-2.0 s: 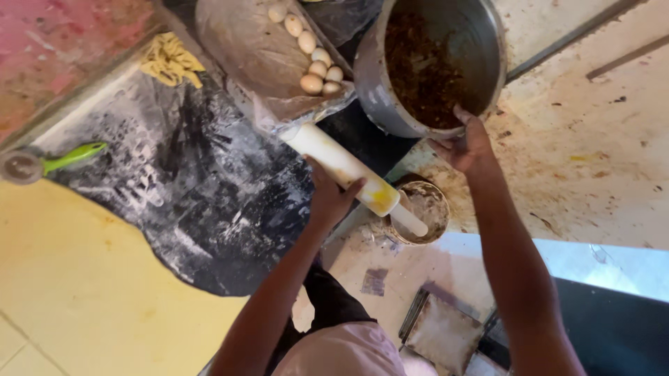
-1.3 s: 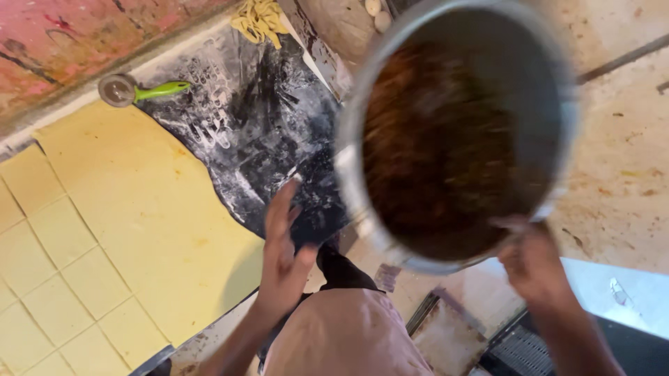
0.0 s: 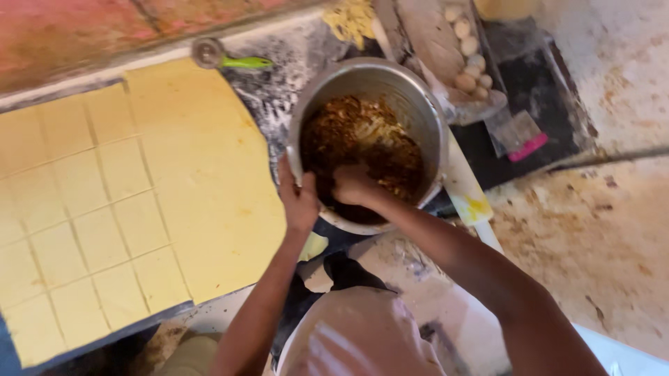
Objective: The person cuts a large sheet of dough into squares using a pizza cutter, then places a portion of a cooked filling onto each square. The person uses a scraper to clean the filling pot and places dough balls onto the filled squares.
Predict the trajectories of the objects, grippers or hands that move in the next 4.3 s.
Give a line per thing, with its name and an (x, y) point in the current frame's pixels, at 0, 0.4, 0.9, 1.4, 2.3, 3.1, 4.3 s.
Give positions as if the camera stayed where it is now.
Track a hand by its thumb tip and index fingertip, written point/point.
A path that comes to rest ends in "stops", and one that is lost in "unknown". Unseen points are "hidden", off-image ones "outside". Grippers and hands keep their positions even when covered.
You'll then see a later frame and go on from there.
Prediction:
large metal pot: (368, 144) (358, 132) stops
brown cooked filling: (361, 151) (346, 162) (307, 143) (35, 241) (78, 230) (308, 161) (340, 147)
left hand: (306, 173)/(283, 153) (279, 182)/(248, 160) (44, 331)/(2, 333) outside (13, 278)/outside (166, 232)/(162, 202) (192, 206)/(176, 175)
right hand: (335, 190)/(337, 186) (337, 172)/(337, 159) (310, 136)/(306, 124) (25, 258)/(22, 242) (58, 281)/(70, 241) (313, 105)/(327, 119) (357, 147)/(362, 135)

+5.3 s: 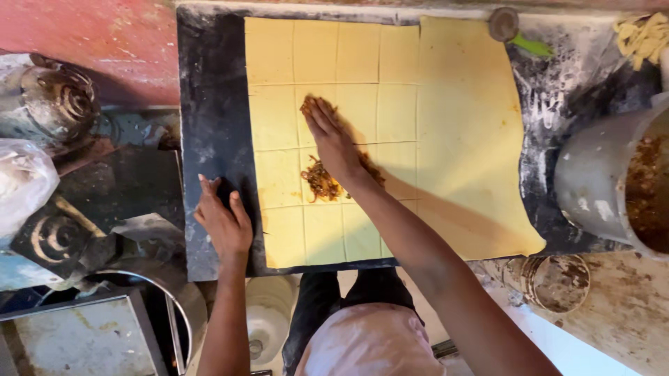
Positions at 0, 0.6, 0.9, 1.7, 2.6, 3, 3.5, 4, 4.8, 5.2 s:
large metal pot: (622, 180) (622, 180) (622, 180) (622, 180) (604, 184) (612, 172) stops
brown cooked filling: (316, 108) (355, 90) (357, 101) (507, 130) (635, 200) outside (294, 126) (269, 130) (284, 82) (632, 126)
left hand: (233, 192)/(199, 176) (231, 188)/(196, 170) (232, 188)/(198, 171) (257, 201)/(229, 188) (566, 226)/(540, 193) (384, 204)/(373, 175) (216, 191)/(188, 175) (207, 178)/(177, 160) (209, 185)/(181, 167) (308, 183)/(299, 169)
right hand: (324, 130)/(309, 108) (347, 111)/(346, 85) (363, 133)/(350, 110) (513, 131)/(499, 115) (616, 196)/(606, 184) outside/(668, 155) (301, 126)/(293, 110) (274, 129)/(270, 127) (291, 84)/(284, 80) (641, 118)/(611, 114)

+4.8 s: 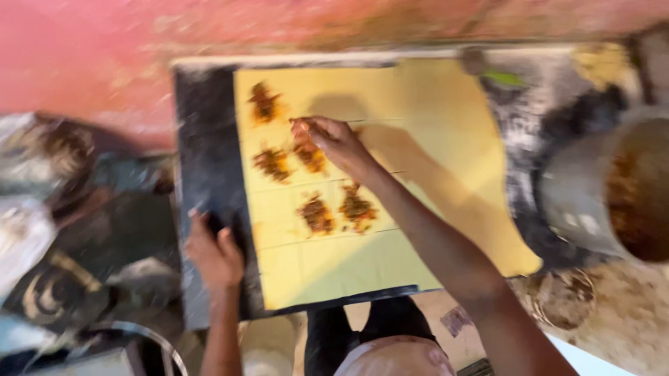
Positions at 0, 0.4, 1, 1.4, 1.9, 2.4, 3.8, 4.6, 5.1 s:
large metal pot: (612, 188) (612, 188) (583, 192) (594, 192) (619, 193) (619, 193) (619, 193) (601, 198) (621, 191)
brown cooked filling: (301, 128) (606, 147) (546, 193) (634, 196) (626, 161) (307, 81) (345, 79) (551, 202) (622, 204)
left hand: (225, 230)/(196, 215) (328, 221)/(318, 208) (580, 213)/(569, 180) (591, 201)/(574, 161) (301, 205)/(271, 186) (227, 225)/(189, 214) (218, 215)/(181, 203) (581, 237)/(557, 200) (577, 238)/(553, 197)
right hand: (307, 128)/(297, 124) (631, 140)/(602, 137) (545, 204)/(539, 190) (649, 199)/(652, 191) (653, 173)/(625, 146) (311, 89)/(303, 74) (379, 77)/(372, 68) (536, 185)/(532, 174) (633, 206)/(626, 194)

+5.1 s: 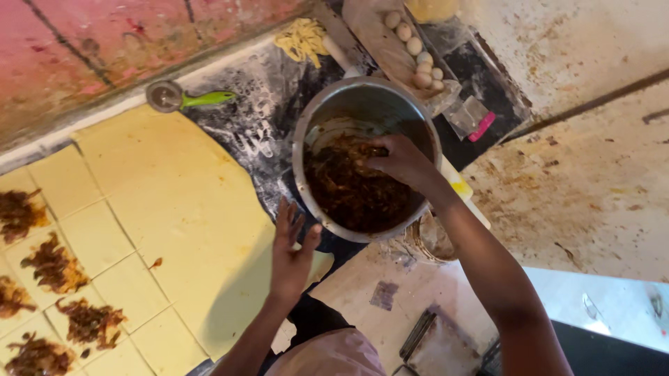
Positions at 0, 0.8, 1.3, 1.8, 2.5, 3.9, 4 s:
brown cooked filling: (361, 167) (93, 168) (82, 166) (85, 171) (87, 225) (342, 189) (348, 184)
left hand: (312, 229)/(279, 199) outside outside outside outside (288, 251)/(257, 218) (256, 265)/(224, 234)
right hand: (363, 167)/(364, 155) (100, 152)/(87, 152) (95, 185)/(84, 172) (97, 180)/(99, 165) (103, 241)/(78, 224) (343, 186)/(339, 167) (348, 178)/(350, 164)

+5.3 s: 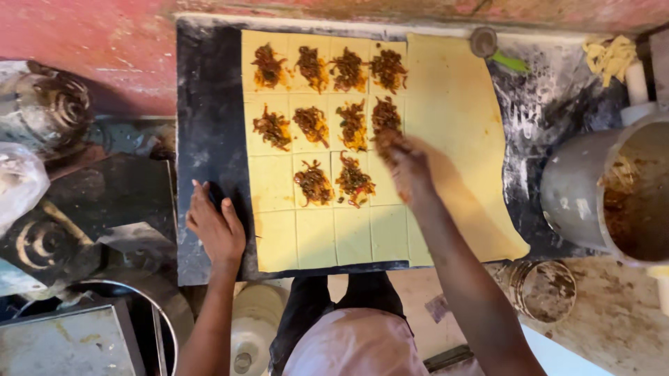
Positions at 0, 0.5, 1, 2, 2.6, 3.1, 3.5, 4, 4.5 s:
large metal pot: (612, 193) (612, 193) (612, 193) (636, 188) (636, 178) stops
brown cooked filling: (389, 144) (278, 166) (536, 161) (584, 190) (546, 172) (389, 170) (386, 173) (381, 203) (646, 198)
left hand: (225, 198)/(194, 181) (221, 197)/(199, 176) (339, 183)/(332, 152) (590, 207)/(570, 176) (284, 205)/(253, 189) (220, 214)/(180, 201) (224, 218)/(192, 201) (339, 188)/(322, 155) (336, 208)/(327, 176)
right hand: (381, 145)/(379, 136) (283, 162)/(275, 145) (597, 161)/(584, 152) (602, 192)/(590, 181) (580, 173)/(565, 166) (390, 188)/(381, 170) (396, 183)/(394, 171) (373, 216)/(371, 201) (430, 196)/(414, 190)

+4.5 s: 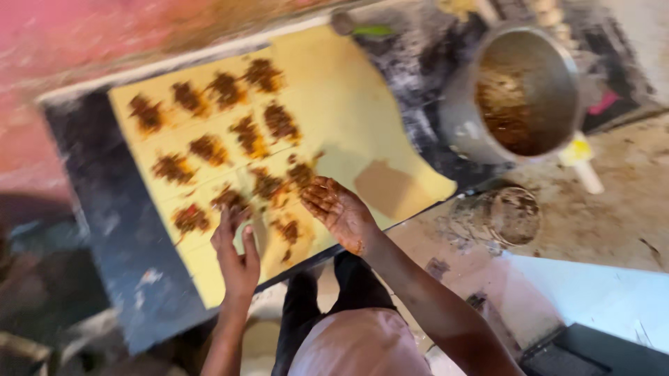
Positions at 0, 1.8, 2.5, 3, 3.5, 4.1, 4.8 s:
large metal pot: (512, 94) (512, 94) (512, 94) (512, 94) (512, 94) (527, 99) (530, 102)
brown cooked filling: (504, 110) (368, 173) (260, 252) (322, 207) (501, 118) (468, 127) (497, 95)
left hand: (248, 227)/(225, 203) (219, 256)/(214, 238) (231, 271)/(227, 240) (233, 279)/(213, 243) (285, 230)/(271, 202) (471, 146)/(453, 129) (233, 254)/(220, 238)
right hand: (335, 183)/(321, 183) (392, 168)/(374, 159) (282, 255)/(276, 245) (326, 218)/(319, 206) (436, 144)/(428, 132) (453, 148)/(444, 139) (503, 85)/(493, 78)

